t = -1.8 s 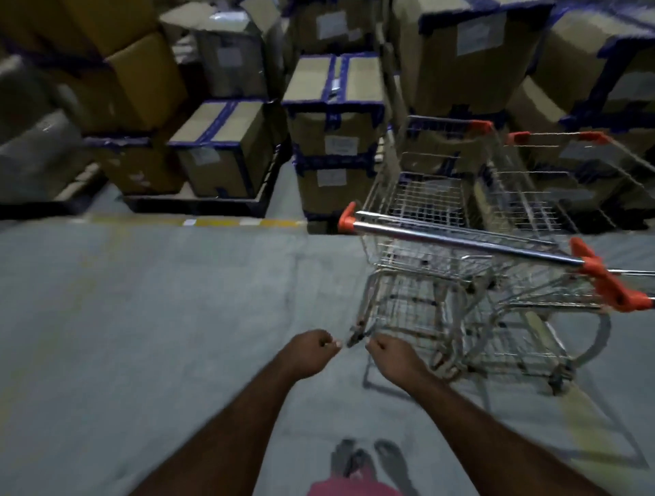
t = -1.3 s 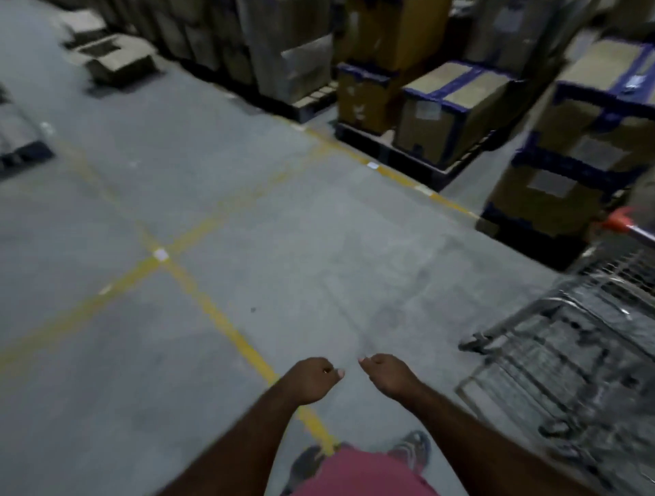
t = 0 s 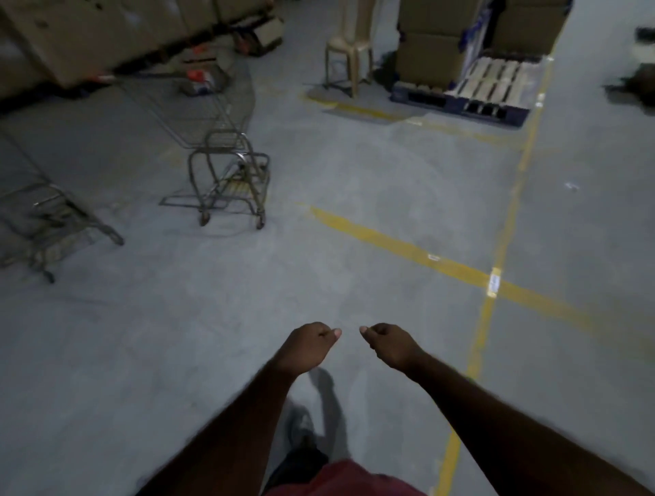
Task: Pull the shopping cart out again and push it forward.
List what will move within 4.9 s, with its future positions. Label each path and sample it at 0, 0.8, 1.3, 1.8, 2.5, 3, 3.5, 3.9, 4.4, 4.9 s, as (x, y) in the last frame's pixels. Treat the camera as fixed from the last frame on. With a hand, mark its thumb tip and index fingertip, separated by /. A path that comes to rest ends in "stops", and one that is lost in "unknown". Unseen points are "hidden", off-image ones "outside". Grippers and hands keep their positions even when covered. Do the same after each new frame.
wire shopping cart with orange corners: (210, 128) (210, 128) (210, 128) (155, 52) (155, 58) (172, 52) (199, 45) (225, 45) (250, 41) (267, 46)
left hand: (340, 328)/(326, 350) (233, 181)/(223, 193) (189, 125)/(191, 138) (146, 70)/(147, 72) (153, 79)/(151, 77) (172, 68)/(173, 71) (196, 62)/(196, 65) (217, 59)/(217, 65) (241, 58)/(243, 65) (256, 60)/(268, 63)
right hand: (361, 325)/(372, 348) (240, 170)/(254, 187) (193, 119)/(203, 126) (140, 56)/(144, 59) (153, 70)/(175, 83) (171, 60)/(195, 74) (191, 53)/(215, 72) (216, 57)/(237, 74) (237, 53)/(253, 72) (250, 56)/(258, 74)

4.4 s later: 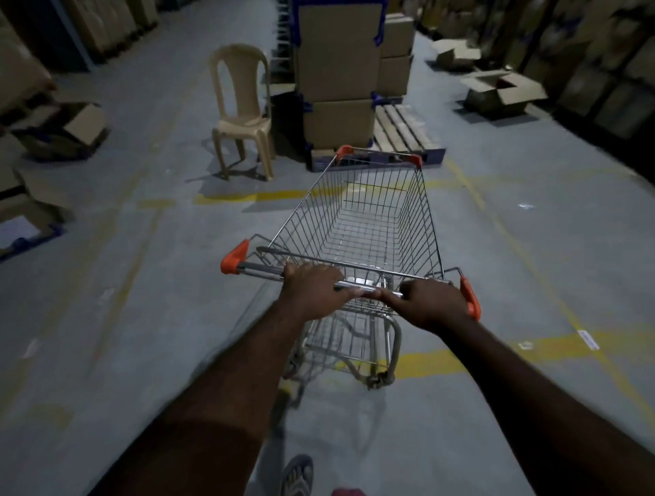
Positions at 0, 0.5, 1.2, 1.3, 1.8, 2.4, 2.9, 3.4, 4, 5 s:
wire shopping cart with orange corners: (360, 245) (419, 251) (534, 298) (555, 309) outside outside outside outside hidden hidden
left hand: (362, 288)/(335, 286) (400, 281)/(392, 265) (505, 327)/(507, 299) (526, 339)/(526, 311) outside/(618, 385) outside outside outside outside unknown
right hand: (373, 292)/(410, 309) (413, 288)/(446, 317) (524, 341)/(545, 381) (545, 354)/(567, 397) outside outside outside outside unknown

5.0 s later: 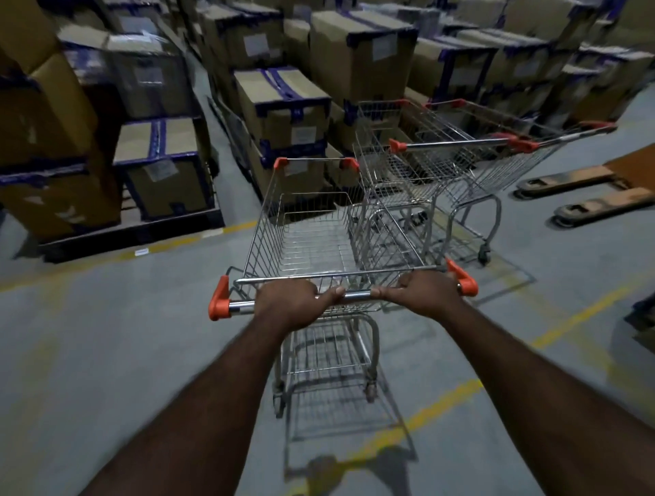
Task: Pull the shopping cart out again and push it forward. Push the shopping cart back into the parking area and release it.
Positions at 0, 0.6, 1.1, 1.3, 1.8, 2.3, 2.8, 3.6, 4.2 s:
wire shopping cart with orange corners: (325, 261) (342, 175) (367, 139) (370, 135) (373, 137) (394, 153) (394, 153) hidden hidden
left hand: (344, 289)/(307, 308) (341, 200)/(322, 200) (353, 164)/(329, 163) (354, 160)/(328, 160) (357, 167)/(335, 164) (321, 210)/(289, 194) (323, 348)/(271, 360) outside unknown
right hand: (371, 292)/(401, 300) (364, 201)/(385, 218) (373, 165)/(384, 179) (374, 162)/(382, 173) (374, 160)/(381, 156) (326, 212)/(308, 192) (325, 334)/(268, 315) outside unknown

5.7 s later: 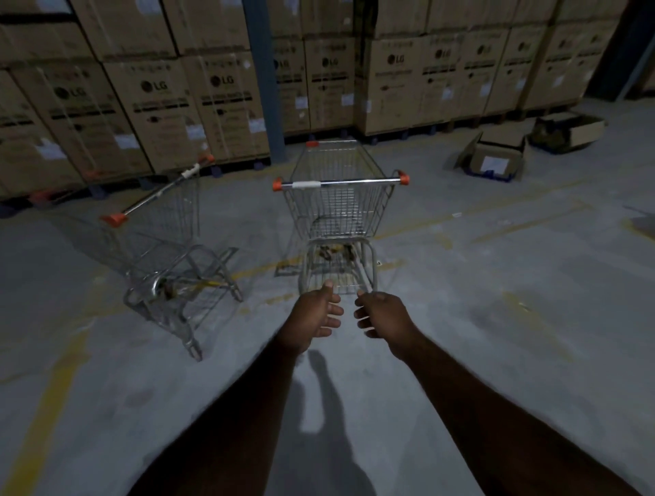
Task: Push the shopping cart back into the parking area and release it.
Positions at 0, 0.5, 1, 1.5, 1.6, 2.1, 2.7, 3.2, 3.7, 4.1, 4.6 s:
wire shopping cart with white handle label: (338, 199) (338, 199) (342, 159) (333, 164) (332, 163) (341, 160) (369, 158) (400, 160) (446, 172) (491, 186) (554, 210)
left hand: (330, 279)/(341, 302) (336, 182)/(340, 196) (330, 169)/(330, 181) (334, 178)/(324, 190) (333, 175)/(324, 184) (336, 174)/(329, 179) (361, 173)/(354, 178) (391, 176)/(387, 179) (431, 187)/(429, 188) (469, 201)/(467, 201) (522, 223)/(510, 226)
right hand: (359, 290)/(355, 306) (356, 188)/(356, 196) (348, 171)/(352, 177) (343, 176)/(353, 188) (341, 173)/(352, 186) (343, 171)/(355, 186) (366, 169)/(378, 188) (395, 171)/(402, 190) (438, 184)/(447, 206) (478, 199)/(487, 225) (526, 220)/(535, 251)

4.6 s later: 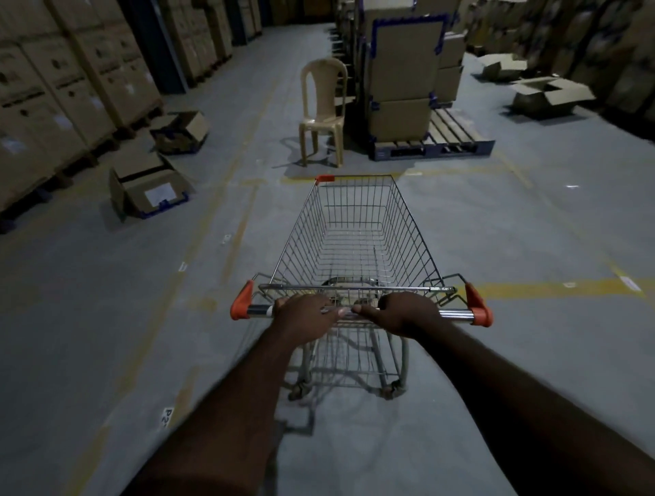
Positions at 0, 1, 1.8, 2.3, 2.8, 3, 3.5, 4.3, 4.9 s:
wire shopping cart with white handle label: (353, 268) (469, 212) (651, 229) outside outside outside outside outside outside
left hand: (346, 308)/(326, 313) (449, 255)/(432, 256) (603, 267)/(575, 263) outside outside outside outside outside outside
right hand: (352, 307)/(383, 324) (453, 254)/(477, 294) (606, 265)/(626, 322) outside outside outside outside outside outside

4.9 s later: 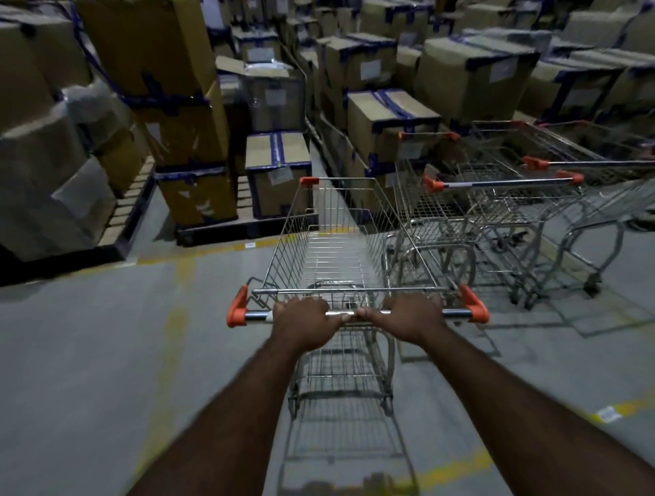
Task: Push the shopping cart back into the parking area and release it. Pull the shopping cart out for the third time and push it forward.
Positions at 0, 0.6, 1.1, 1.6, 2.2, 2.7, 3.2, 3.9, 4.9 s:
wire shopping cart with white handle label: (343, 271) (355, 186) (367, 161) (368, 162) (363, 160) (349, 181) hidden hidden hidden
left hand: (349, 312)/(324, 321) (350, 224)/(330, 237) (354, 201)/(338, 212) (353, 200)/(334, 213) (331, 194)/(317, 191) (241, 225)/(224, 232) outside unknown
right hand: (357, 309)/(385, 316) (357, 220)/(376, 228) (360, 197)/(379, 210) (361, 193)/(378, 206) (338, 188)/(346, 183) (235, 222)/(242, 214) outside unknown

